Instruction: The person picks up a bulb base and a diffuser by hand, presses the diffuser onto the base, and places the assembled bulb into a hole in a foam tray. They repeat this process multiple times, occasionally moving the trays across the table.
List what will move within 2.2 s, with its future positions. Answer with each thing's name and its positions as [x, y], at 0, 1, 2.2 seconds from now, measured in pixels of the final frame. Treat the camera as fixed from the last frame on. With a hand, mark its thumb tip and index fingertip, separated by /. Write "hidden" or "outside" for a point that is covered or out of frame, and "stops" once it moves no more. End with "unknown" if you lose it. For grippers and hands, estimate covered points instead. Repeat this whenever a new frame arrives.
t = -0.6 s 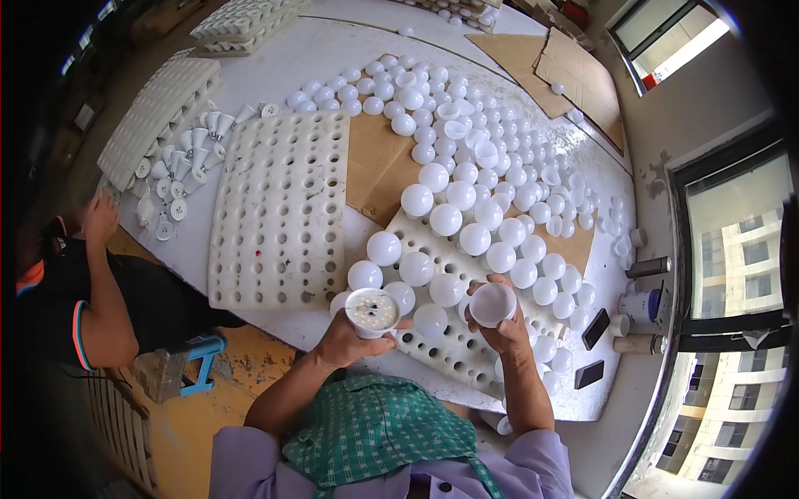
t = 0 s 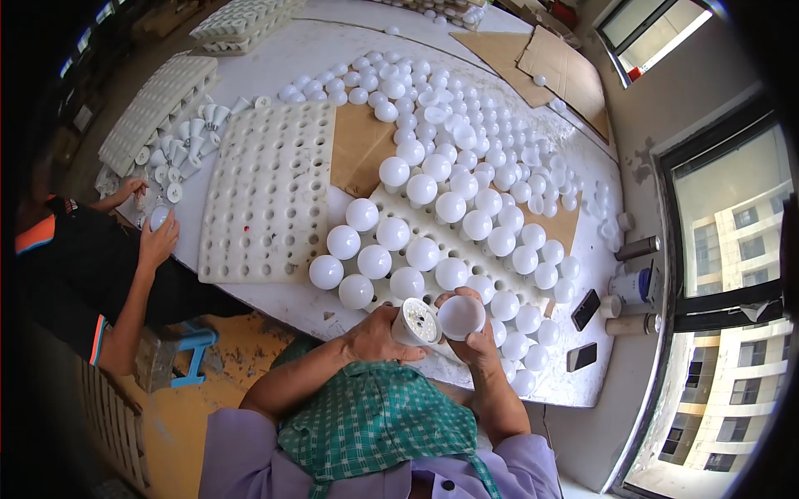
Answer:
white LED bulb base: [416, 323] [419, 357] [409, 367]
white dome diffuser: [461, 317] [450, 360] [431, 373]
left hand: [421, 357]/[433, 336] [418, 388]/[414, 332] [421, 386]/[404, 361]
right hand: [478, 337]/[459, 288] [438, 388]/[439, 330] [410, 376]/[417, 355]

